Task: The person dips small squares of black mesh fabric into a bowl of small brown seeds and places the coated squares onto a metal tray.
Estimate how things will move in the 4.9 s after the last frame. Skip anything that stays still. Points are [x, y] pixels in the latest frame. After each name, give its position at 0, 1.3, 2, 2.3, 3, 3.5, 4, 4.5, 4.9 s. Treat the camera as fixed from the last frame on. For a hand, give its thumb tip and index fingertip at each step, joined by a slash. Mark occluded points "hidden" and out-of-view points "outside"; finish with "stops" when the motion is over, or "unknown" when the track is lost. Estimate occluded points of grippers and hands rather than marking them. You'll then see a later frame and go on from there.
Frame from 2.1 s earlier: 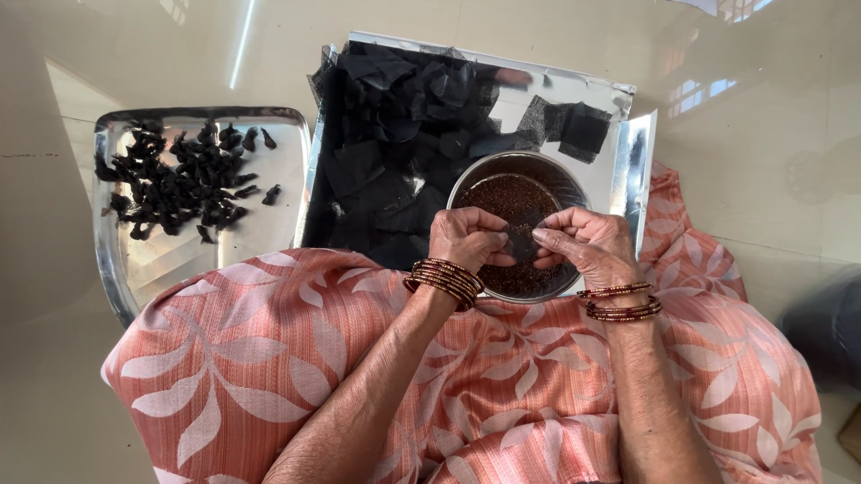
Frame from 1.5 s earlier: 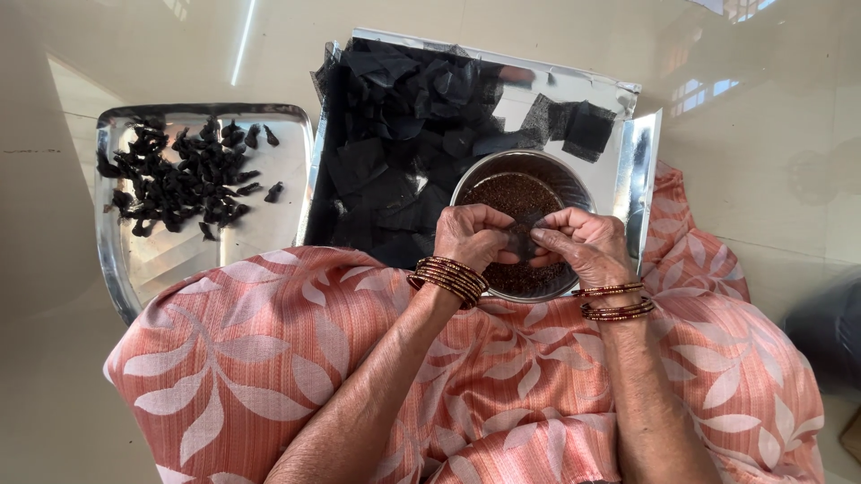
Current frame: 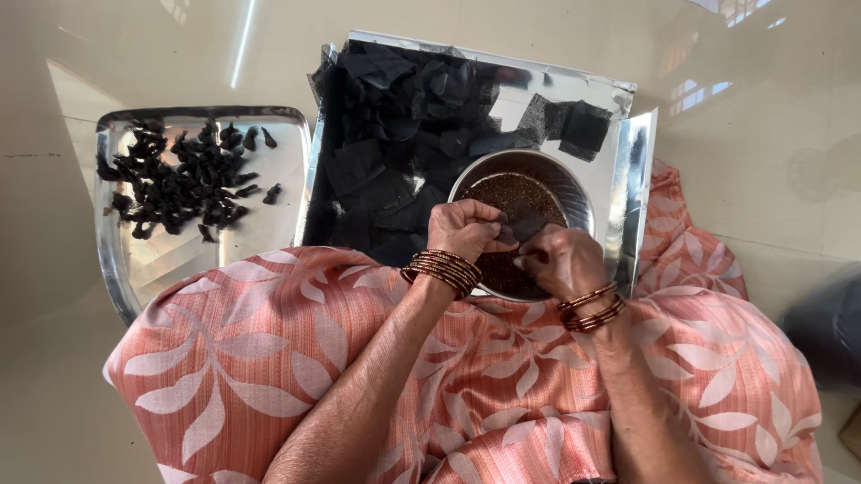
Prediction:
black mesh fabric square: [522, 231] [531, 235] [521, 236] [530, 232] [541, 239] [528, 244] [524, 238] [523, 231] [530, 229]
left hand: [495, 223]/[501, 216] [508, 228]/[511, 222] [509, 227]/[513, 224] [513, 230]/[514, 219] [518, 229]/[521, 225] [516, 229]/[519, 227] [505, 227]/[510, 220] [516, 242]/[521, 222] [519, 225]/[521, 218]
right hand: [523, 242]/[526, 236] [556, 211]/[577, 216] [536, 232]/[529, 226] [550, 231]/[546, 221] [567, 229]/[560, 222] [549, 236]/[540, 231] [531, 254]/[524, 225] [533, 236]/[531, 224] [538, 229]/[537, 215]

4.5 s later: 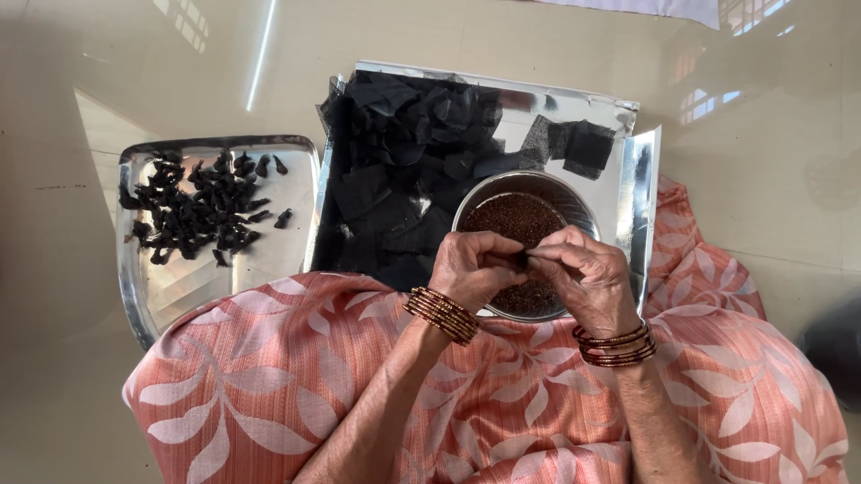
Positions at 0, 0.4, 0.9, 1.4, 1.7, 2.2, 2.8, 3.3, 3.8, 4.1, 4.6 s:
black mesh fabric square: [521, 259] [527, 258] [532, 264] [540, 268] [545, 271] [542, 270] [534, 268] [544, 265] [552, 258] [543, 254] [557, 255]
left hand: [514, 270]/[518, 250] [517, 253]/[519, 245] [519, 255]/[522, 244] [527, 256]/[532, 253] [531, 258]/[532, 254] [531, 259]/[534, 258] [537, 256]/[535, 254] [537, 255]/[535, 259] [539, 250]/[535, 250] [539, 249]/[531, 254] [550, 255]/[543, 250]
right hand: [530, 265]/[528, 253] [535, 260]/[533, 246] [533, 268]/[537, 253] [547, 274]/[547, 264] [550, 276]/[552, 265] [544, 275]/[543, 261] [526, 280]/[529, 268] [549, 266]/[552, 249] [558, 262]/[553, 249] [555, 287]/[552, 266] [563, 251]/[562, 244]

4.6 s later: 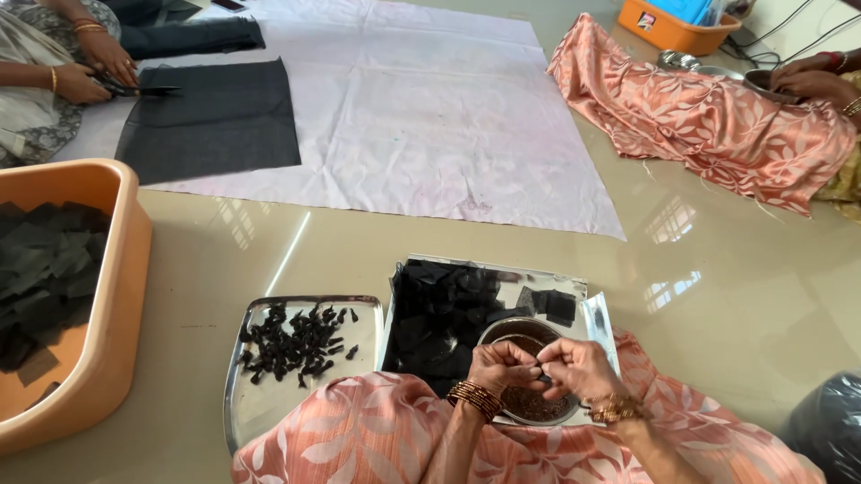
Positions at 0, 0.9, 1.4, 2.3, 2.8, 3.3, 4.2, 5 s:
black mesh fabric square: [540, 368] [539, 384] [546, 373] [538, 391] [547, 384] [551, 383] [543, 402] [536, 405]
left hand: [534, 366]/[528, 363] [527, 379]/[529, 374] [540, 378]/[543, 373] [539, 398]/[532, 380] [537, 389]/[541, 367] [541, 385]/[544, 379] [537, 399]/[543, 399] [529, 396]/[527, 391]
right hand: [544, 366]/[542, 363] [558, 405]/[549, 390] [561, 377]/[564, 386] [550, 392]/[552, 397] [561, 395]/[564, 403] [554, 398]/[553, 365] [541, 405]/[536, 408] [537, 414]/[542, 407]

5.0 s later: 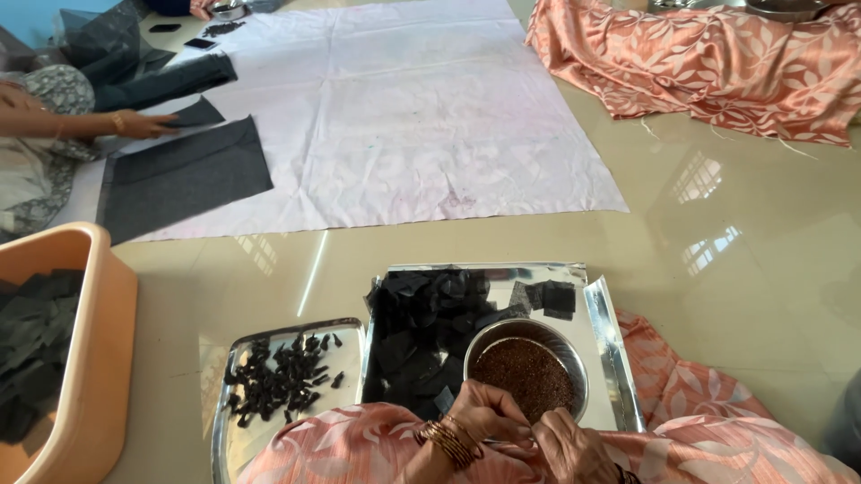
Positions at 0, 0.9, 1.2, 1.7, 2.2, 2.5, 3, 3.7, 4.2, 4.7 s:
black mesh fabric square: [533, 432] [531, 408] [554, 403] [561, 391] [537, 405] [530, 415] hidden hidden hidden hidden
left hand: [522, 423]/[519, 417] [524, 398]/[525, 394] [547, 418]/[538, 403] [543, 430]/[556, 399] [522, 384]/[527, 382] [530, 423]/[534, 410] [516, 380]/[510, 365] [315, 342]/[309, 335] [476, 361]/[491, 352] [497, 362]/[494, 363]
right hand: [537, 441]/[544, 432] [541, 406]/[537, 403] [563, 395]/[554, 389] [562, 388]/[549, 391] [542, 403]/[544, 397] [531, 418]/[533, 414] [517, 355]/[525, 368] [434, 373]/[436, 380] [525, 356]/[520, 358] [527, 421]/[540, 413]

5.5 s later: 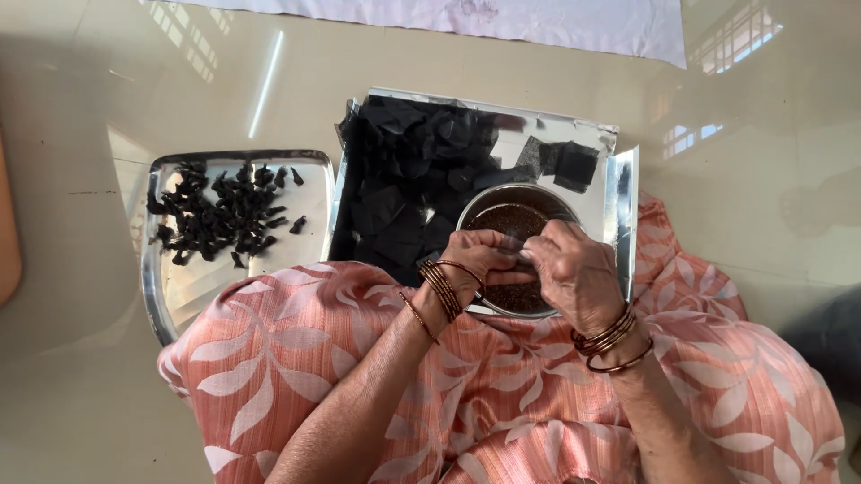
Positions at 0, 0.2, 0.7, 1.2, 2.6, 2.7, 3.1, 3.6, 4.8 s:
black mesh fabric square: [515, 251] [518, 255] [533, 258] [528, 262] [522, 257] [520, 256] [530, 256] [533, 261] [526, 266]
right hand: [545, 246]/[547, 246] [534, 256]/[528, 248] [569, 234]/[564, 241] [546, 256]/[542, 253] [524, 266]/[518, 258] [527, 261]/[522, 252] [533, 260]/[528, 255] [533, 267]/[530, 264] [550, 281]/[526, 250]

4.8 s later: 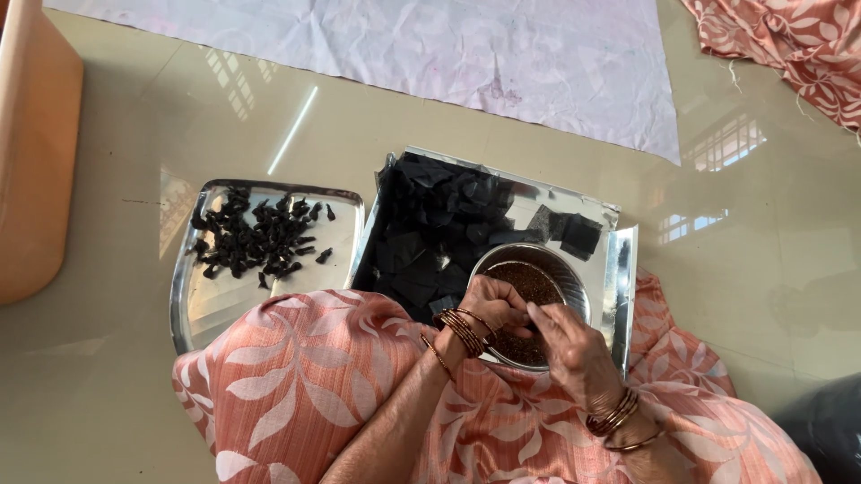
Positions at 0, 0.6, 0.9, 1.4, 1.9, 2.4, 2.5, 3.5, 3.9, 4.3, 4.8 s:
black mesh fabric square: [531, 317] [542, 334] [555, 345] [542, 351] [547, 341] [545, 344] [545, 350] [534, 365] [541, 354] [541, 351] [527, 352]
left hand: [526, 314]/[524, 312] [534, 327]/[533, 322] [544, 340]/[550, 342] [526, 348]/[537, 346] [546, 338]/[545, 340] [538, 345]/[541, 343] [536, 351]/[539, 348] [520, 375]/[534, 367] [531, 362]/[528, 352] [533, 385]/[528, 361] [510, 339]/[522, 341]
right hand: [552, 333]/[533, 302] [559, 335]/[548, 318] [557, 347]/[559, 354] [561, 356]/[545, 346] [555, 344]/[550, 342] [565, 351]/[553, 339] [559, 352]/[549, 347] [553, 377]/[541, 360] [561, 386]/[546, 360] [537, 349]/[537, 363] [544, 359]/[541, 353]

